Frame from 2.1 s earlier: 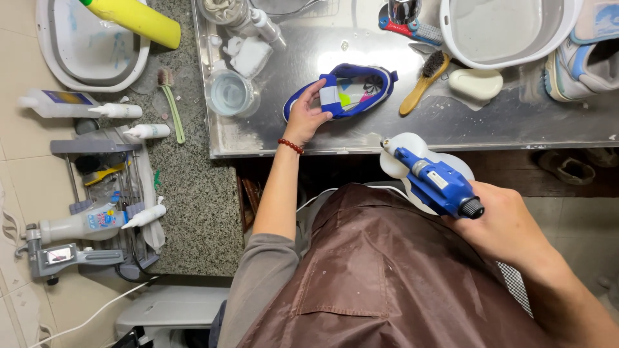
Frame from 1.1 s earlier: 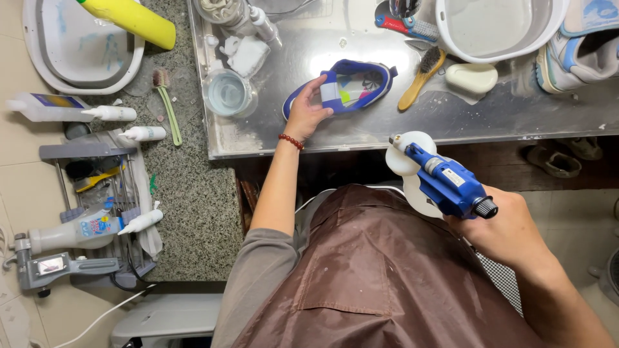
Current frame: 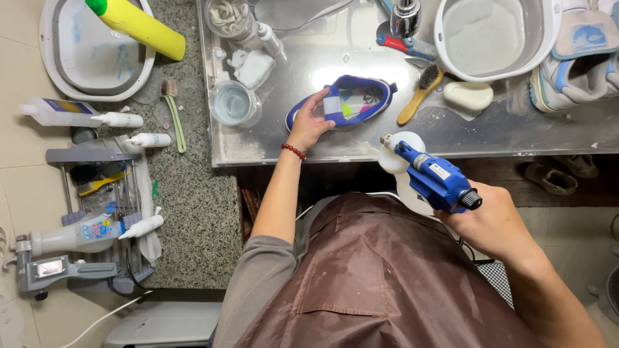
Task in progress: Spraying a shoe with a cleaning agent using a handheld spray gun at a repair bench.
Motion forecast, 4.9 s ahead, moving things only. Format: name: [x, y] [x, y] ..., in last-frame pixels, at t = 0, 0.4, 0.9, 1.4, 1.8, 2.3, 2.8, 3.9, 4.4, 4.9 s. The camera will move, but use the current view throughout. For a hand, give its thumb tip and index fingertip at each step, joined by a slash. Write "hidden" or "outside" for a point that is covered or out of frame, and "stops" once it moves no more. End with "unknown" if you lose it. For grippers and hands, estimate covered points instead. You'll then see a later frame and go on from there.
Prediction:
blue spray gun with white bottle: [430, 177] [426, 178] [425, 179] [425, 174] [432, 176] [428, 170] [434, 167] [443, 170] [446, 173] [439, 171]
left hand: [333, 125]/[328, 88] [334, 124]/[328, 87] [336, 125]/[328, 87] [337, 124]/[327, 85] [334, 123]/[326, 83] [359, 117]/[345, 75] [301, 104]/[289, 82] [340, 135]/[336, 116] [337, 139]/[331, 126] [355, 123]/[348, 121]
right hand: [438, 212]/[440, 194] [436, 213]/[437, 200] [438, 216]/[437, 198] [434, 210]/[434, 191] [433, 213]/[435, 191] [426, 206]/[432, 188] [433, 204]/[438, 186] stops

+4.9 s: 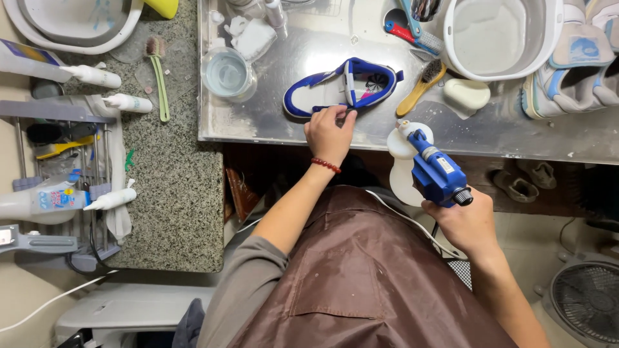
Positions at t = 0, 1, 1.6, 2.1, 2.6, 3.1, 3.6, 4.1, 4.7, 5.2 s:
blue spray gun with white bottle: [432, 169] [420, 157] [425, 156] [426, 157] [429, 162] [409, 167] [409, 170] [410, 183] [411, 187] [409, 190]
left hand: [353, 114]/[346, 111] [363, 107]/[357, 107] [363, 107]/[356, 108] [363, 108]/[356, 108] [349, 102]/[332, 83] [331, 113]/[341, 71] [334, 106]/[337, 72] [336, 119]/[337, 83] stops
right hand: [424, 204]/[433, 189] [422, 192]/[428, 172] [427, 192]/[434, 173] [429, 194]/[438, 177] [429, 198]/[437, 181] [413, 201]/[415, 179] [415, 204]/[420, 186] [418, 217]/[424, 197] [418, 222]/[422, 199] [418, 225]/[421, 202]

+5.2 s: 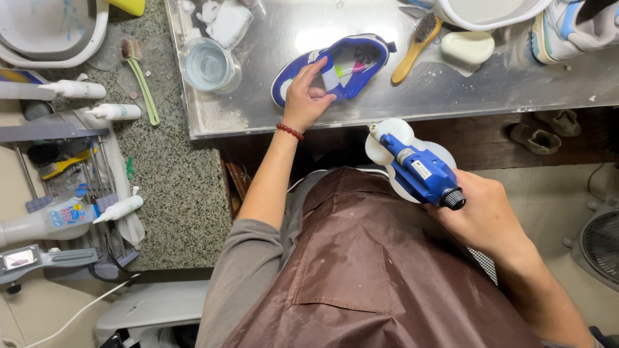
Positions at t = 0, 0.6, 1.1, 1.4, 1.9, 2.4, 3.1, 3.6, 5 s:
blue and white sneaker: [333, 71] [335, 70] [336, 73] [336, 73] [336, 73] [335, 74] [336, 77] [335, 76] [341, 101]
blue spray gun with white bottle: [417, 168] [423, 168] [419, 163] [422, 160] [424, 159] [422, 160] [424, 156] [434, 159] [420, 167]
left hand: [332, 98]/[326, 57] [328, 98]/[320, 60] [321, 99]/[316, 63] [321, 98]/[315, 64] [320, 99]/[314, 64] [323, 101]/[316, 65] [324, 105]/[319, 64] [329, 79]/[315, 60] [305, 99]/[302, 82]
right hand: [429, 204]/[431, 179] [434, 203]/[437, 178] [434, 196]/[435, 173] [435, 193]/[435, 170] [438, 194]/[438, 172] [437, 195]/[436, 172] [435, 192]/[435, 174] [441, 193]/[443, 175] [439, 198]/[437, 179]

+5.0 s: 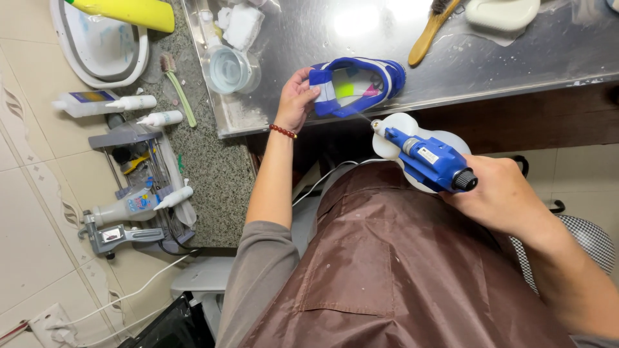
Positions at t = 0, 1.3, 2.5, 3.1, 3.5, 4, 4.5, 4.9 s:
blue and white sneaker: [356, 86] [355, 85] [324, 63] [335, 44] [341, 43] [338, 45] [344, 41] [346, 43]
blue spray gun with white bottle: [426, 158] [434, 159] [478, 140] [471, 154] [456, 144] [442, 145] [437, 139] [427, 133]
left hand: [318, 88]/[316, 71] [317, 84]/[315, 68] [355, 30]/[354, 51] [310, 68]/[323, 73] [330, 70]/[337, 67] [336, 63]/[338, 56] [343, 67]/[345, 51] [330, 50]/[342, 49]
right hand: [445, 191]/[445, 170] [444, 195]/[446, 175] [469, 177]/[477, 163] [461, 184]/[462, 167] [444, 180]/[447, 162] [433, 179]/[440, 162] [427, 174]/[431, 154] [422, 168]/[432, 154]

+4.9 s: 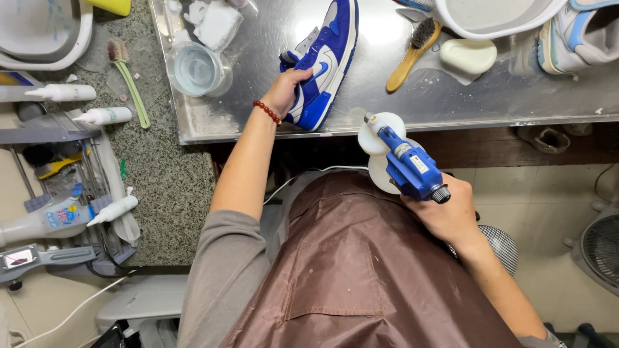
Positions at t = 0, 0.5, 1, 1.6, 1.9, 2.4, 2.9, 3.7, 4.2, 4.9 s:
blue and white sneaker: [324, 64] [323, 66] [323, 67] [326, 67] [326, 68] [327, 67] [328, 68] [326, 64] [331, 62] [327, 76]
blue spray gun with white bottle: [406, 161] [412, 168] [411, 174] [408, 159] [406, 159] [412, 153] [415, 153] [411, 170] [413, 172] [441, 169]
left hand: [309, 69]/[319, 69] [308, 67]/[319, 70] [308, 66]/[321, 71] [309, 66]/[323, 69] [308, 64]/[322, 67] [310, 65]/[323, 70] [312, 66]/[326, 74] [312, 62]/[325, 70] [318, 68]/[324, 78] [309, 110]/[325, 67]
right hand: [401, 193]/[410, 180] [411, 197]/[414, 178] [416, 204]/[421, 185] [410, 193]/[414, 172] [411, 194]/[411, 172] [407, 187]/[413, 168] [410, 188]/[418, 172] [416, 203]/[417, 184] [414, 203]/[418, 186] [426, 206]/[433, 193]

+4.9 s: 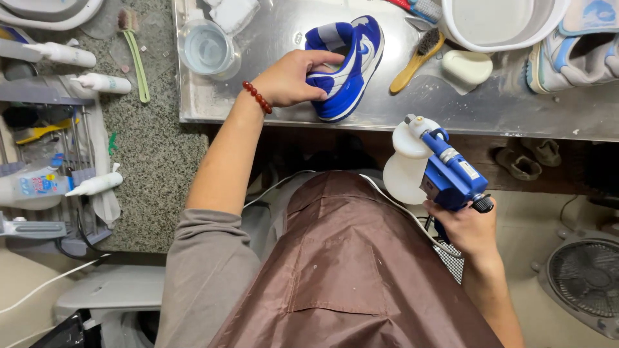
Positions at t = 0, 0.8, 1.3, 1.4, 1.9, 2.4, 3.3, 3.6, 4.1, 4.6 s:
blue and white sneaker: [345, 68] [347, 71] [349, 70] [349, 69] [349, 71] [348, 71] [356, 48] [355, 37] [336, 35] [334, 33]
blue spray gun with white bottle: [444, 169] [425, 168] [422, 168] [426, 167] [430, 161] [433, 161] [452, 168] [438, 163] [414, 137] [415, 140]
left hand: [324, 99]/[344, 59] [328, 95]/[323, 64] [326, 97]/[319, 64] [327, 97]/[319, 64] [327, 99]/[319, 66] [327, 97]/[319, 66] [352, 32]/[345, 8] [343, 20]/outside [326, 2]/outside [319, 1]/outside
right hand: [427, 204]/[435, 193] [415, 200]/[416, 180] [416, 205]/[418, 186] [418, 202]/[419, 182] [419, 197]/[426, 180] [420, 198]/[426, 181] [431, 200]/[441, 186] [421, 195]/[429, 176] [404, 171]/[409, 152] [408, 174]/[414, 155]

